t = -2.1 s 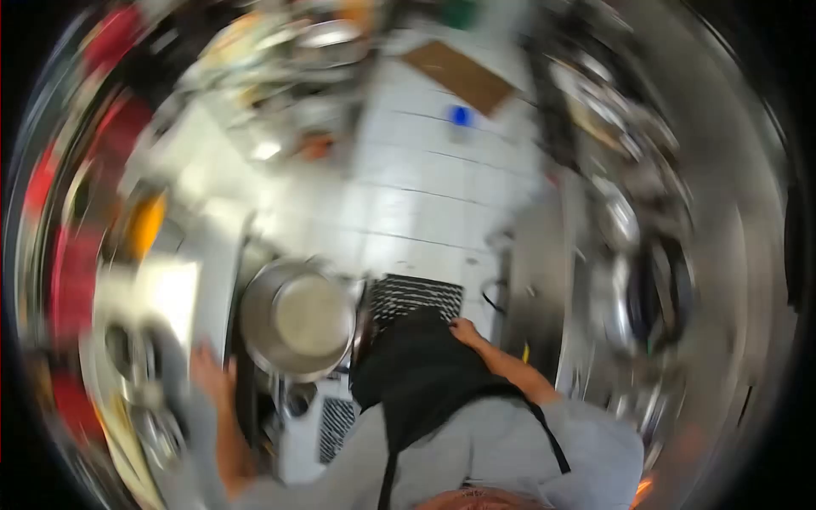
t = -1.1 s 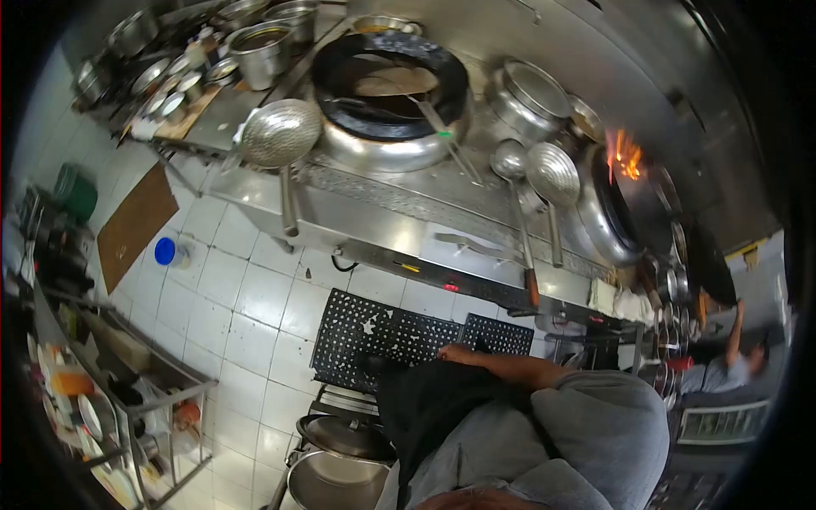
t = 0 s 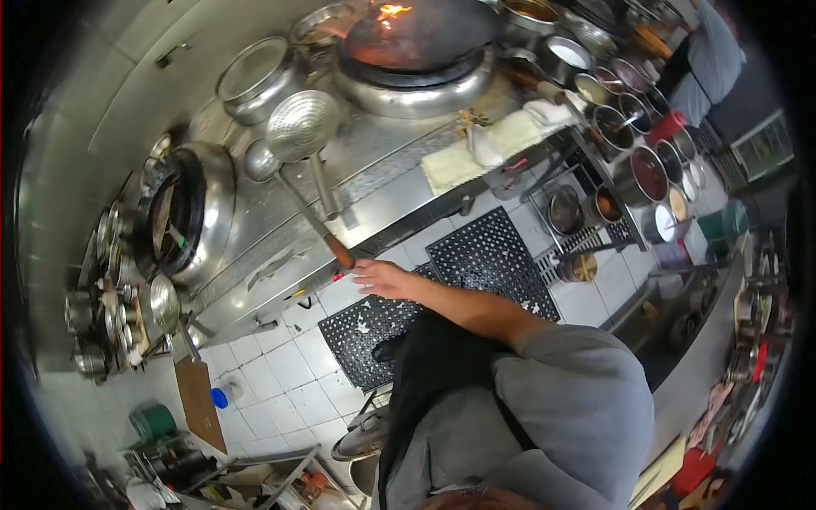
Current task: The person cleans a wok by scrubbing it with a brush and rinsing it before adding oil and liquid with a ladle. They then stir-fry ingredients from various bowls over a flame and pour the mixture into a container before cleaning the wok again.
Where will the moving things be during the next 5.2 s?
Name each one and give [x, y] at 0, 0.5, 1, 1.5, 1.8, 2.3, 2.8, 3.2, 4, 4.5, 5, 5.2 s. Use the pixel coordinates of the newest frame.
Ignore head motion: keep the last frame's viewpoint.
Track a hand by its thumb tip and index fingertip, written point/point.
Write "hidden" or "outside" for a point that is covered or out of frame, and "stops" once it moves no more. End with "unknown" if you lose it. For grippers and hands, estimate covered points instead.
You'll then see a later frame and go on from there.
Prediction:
steel ladle with reddish wooden handle: [297, 201] [286, 191] [267, 167] [252, 75] [240, 68] [228, 64] [249, 80] [253, 71] [284, 46] [294, 43] [284, 69] [296, 59]
large perforated steel skimmer: [307, 140] [307, 140] [307, 140] [307, 140] [303, 137] [301, 154] [311, 158] [310, 158] [271, 172] [261, 166] [249, 164] [249, 164]
left hand: [364, 456]/[349, 466] [349, 408]/[336, 409] [274, 291]/[276, 289] [299, 184]/[310, 191] [329, 180]/[331, 182] [305, 219]/[308, 216] [308, 232]/[312, 226] [306, 229]/[310, 226] [275, 238]/[278, 228] [260, 229]/[262, 226] [246, 219]/[249, 215] [246, 219]/[249, 216]
right hand: [362, 266]/[353, 264] [309, 221]/[307, 249] [258, 201]/[255, 202] [232, 114]/[234, 114] [215, 70]/[214, 69] [223, 81]/[224, 83] [234, 84]/[236, 86] [239, 87]/[242, 88] [270, 51]/[271, 52] [289, 64]/[290, 65] [265, 73]/[266, 77] [279, 66]/[279, 73]

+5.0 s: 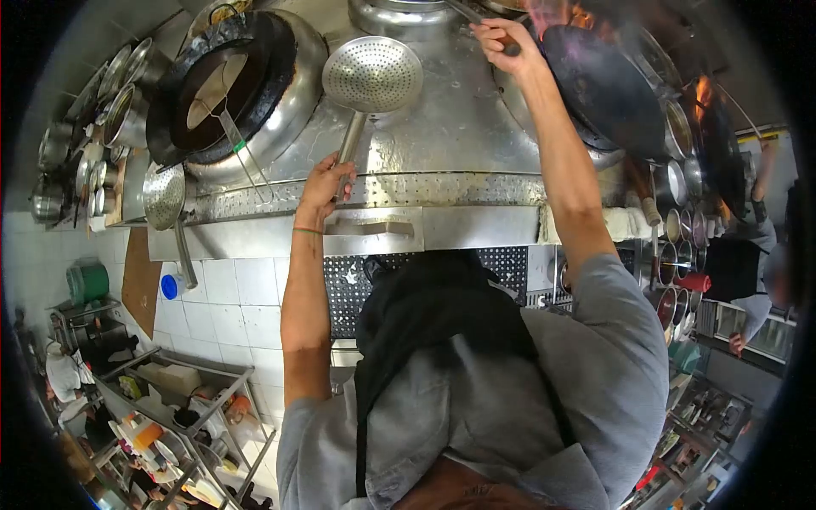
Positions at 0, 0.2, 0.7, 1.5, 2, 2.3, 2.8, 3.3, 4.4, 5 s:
steel ladle with reddish wooden handle: [469, 15] [497, 22] [535, 98] [495, 168] [469, 171] [474, 168] [478, 176] [494, 187] [483, 199] [393, 196]
left hand: [351, 164]/[353, 159] [349, 164]/[351, 159] [334, 162]/[334, 155] [352, 169]/[355, 170] [328, 220]/[328, 228] [333, 220]/[334, 228] [336, 220]/[339, 221] [300, 251]/[296, 248] [508, 282]/[504, 274] [408, 304]/[403, 307]
right hand: [484, 21]/[475, 24] [519, 38]/[504, 38] [564, 144]/[564, 150] [496, 260]/[508, 234] [467, 248]/[482, 226] [474, 252]/[490, 229] [479, 262]/[498, 240] [507, 273]/[514, 264] [496, 309]/[494, 294] [480, 297]/[475, 282]

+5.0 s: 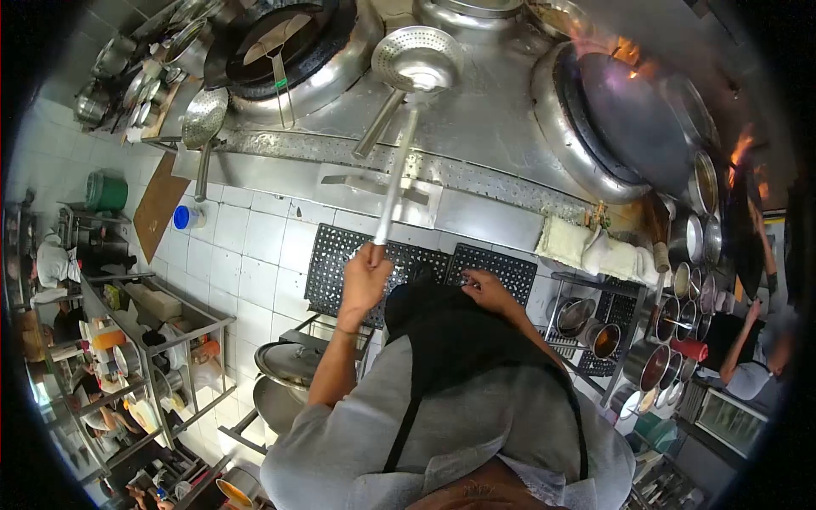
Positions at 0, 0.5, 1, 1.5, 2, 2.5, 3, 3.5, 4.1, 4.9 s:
steel ladle with reddish wooden handle: [402, 159] [326, 139] [336, 149] [369, 142] [376, 155] [385, 165] stops
large perforated steel skimmer: [411, 69] [414, 70] [483, 96] [492, 98] stops
steel ladle with dark handle: hidden hidden hidden hidden hidden hidden [688, 266] [678, 254] [699, 224] [739, 207]
black wok with loop handles: [635, 121] [635, 121] [635, 121] [635, 121] [635, 121] [635, 121] [635, 121] [635, 121] [635, 121] [645, 144]
left hand: [385, 261]/[379, 263] [337, 262]/[326, 269] [326, 251]/[320, 257] [354, 212]/[349, 213] [366, 229]/[361, 229] [415, 259]/[390, 239] [576, 299]/[572, 276] [604, 264]/[604, 244] [614, 243]/[605, 249] [704, 213]/[693, 209]
right hand: [464, 288]/[463, 273] [363, 129]/[366, 134] [475, 172]/[486, 163] [507, 189]/[525, 183] [533, 264]/[540, 257] [576, 292]/[576, 282] [667, 315]/[674, 308] [663, 306]/[673, 296] [684, 274]/[686, 266] [715, 256]/[714, 246]

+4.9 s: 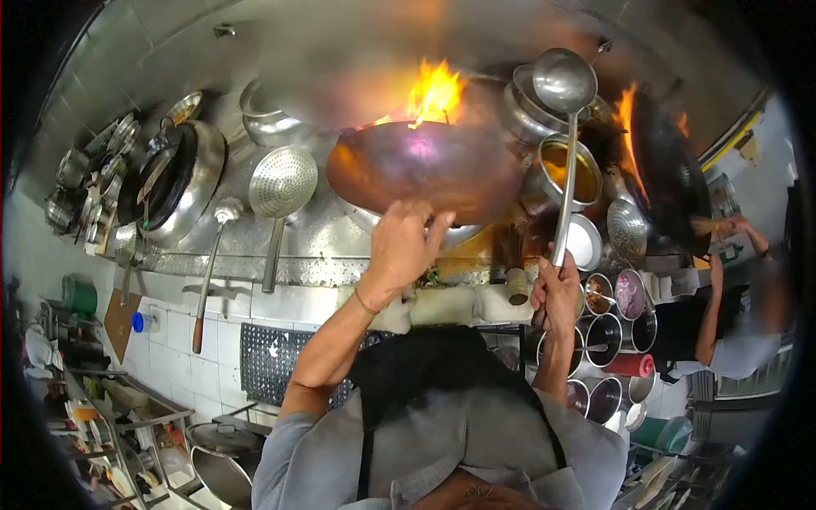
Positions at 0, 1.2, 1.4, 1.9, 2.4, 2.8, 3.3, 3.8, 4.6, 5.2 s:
steel ladle with dark handle: [569, 172] [574, 105] [568, 97] [561, 96] [566, 76] [544, 69] [553, 93] [570, 103] [569, 111] [574, 103]
black wok with loop handles: [423, 172] [420, 149] stops
left hand: [448, 220]/[431, 225] [390, 357]/[394, 356] [408, 310]/[406, 295] [415, 303]/[411, 286] [406, 302]/[408, 284] [379, 348]/[383, 340] [391, 317]/[395, 313] [348, 376]/[343, 373] [413, 305]/[407, 279] [412, 306]/[403, 281]
right hand: [544, 260]/[548, 245] [574, 150]/[572, 155] [569, 126]/[566, 131] [568, 89]/[571, 91] [552, 86]/[551, 92] [547, 69]/[550, 72] [557, 92]/[557, 92] [580, 113]/[584, 117] [586, 113]/[579, 113] [572, 121]/[574, 126]

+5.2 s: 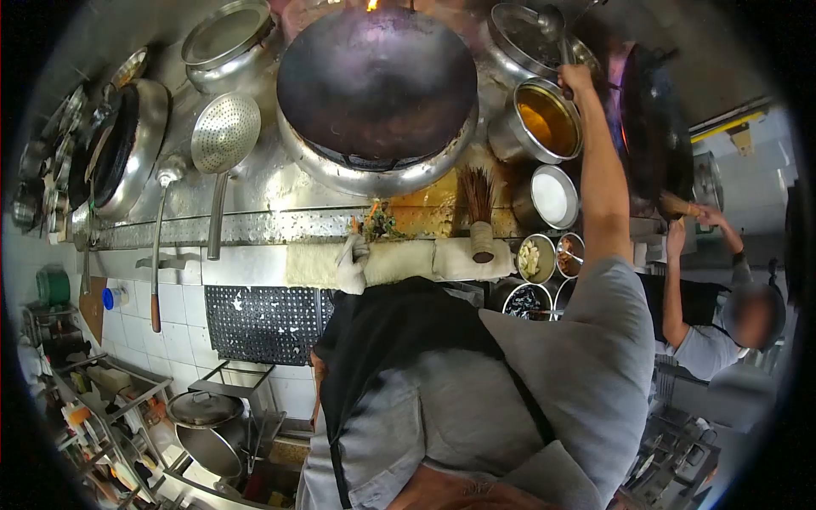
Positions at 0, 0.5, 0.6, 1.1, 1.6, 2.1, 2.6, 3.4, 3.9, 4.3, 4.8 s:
steel ladle with dark handle: [562, 48] [562, 39] [566, 32] [512, 71] [546, 39] [559, 47] [544, 46] [396, 154] [389, 151] [389, 147] [387, 141]
left hand: [366, 261]/[356, 233] [302, 338]/[302, 343] [310, 326]/[314, 329] [381, 194]/[382, 176] [398, 170]/[384, 176] [399, 169]/[385, 176] [399, 174]/[384, 178] [424, 172]/[424, 182] [406, 171]/[404, 180] [402, 166]/[401, 176] [401, 163]/[400, 173]
right hand: [558, 67]/[559, 72] [570, 24]/[548, 22] [603, 42]/[582, 38] [572, 96]/[539, 95] [561, 82]/[562, 88] [573, 41]/[578, 41] [596, 54]/[553, 53] [490, 131]/[477, 141] [517, 122]/[508, 122] [534, 114]/[521, 112] [533, 123]/[523, 120]

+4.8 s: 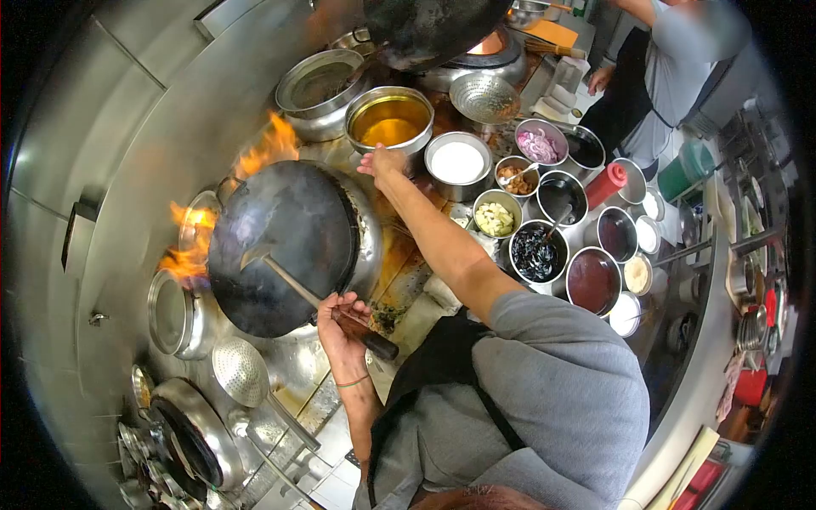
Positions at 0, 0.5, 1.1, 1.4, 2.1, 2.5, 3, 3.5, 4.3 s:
steel ladle with dark handle: [307, 295] [308, 297] [319, 284] [338, 258] [302, 249] [218, 286] [174, 342] [162, 311] [376, 211]
left hand: [330, 295]/[336, 301] [330, 298]/[337, 302] [347, 295]/[357, 291] [362, 266]/[378, 265] [332, 329]/[315, 317] [343, 395]/[325, 385] [348, 490]/[337, 480] outside outside
right hand: [379, 143]/[372, 149] [407, 129]/[403, 134] [394, 220]/[398, 231] [395, 239]/[400, 250] [354, 271]/[352, 257] [258, 303]/[252, 291] [175, 340]/[176, 338] [156, 301]/[168, 315] [460, 277]/[452, 244]

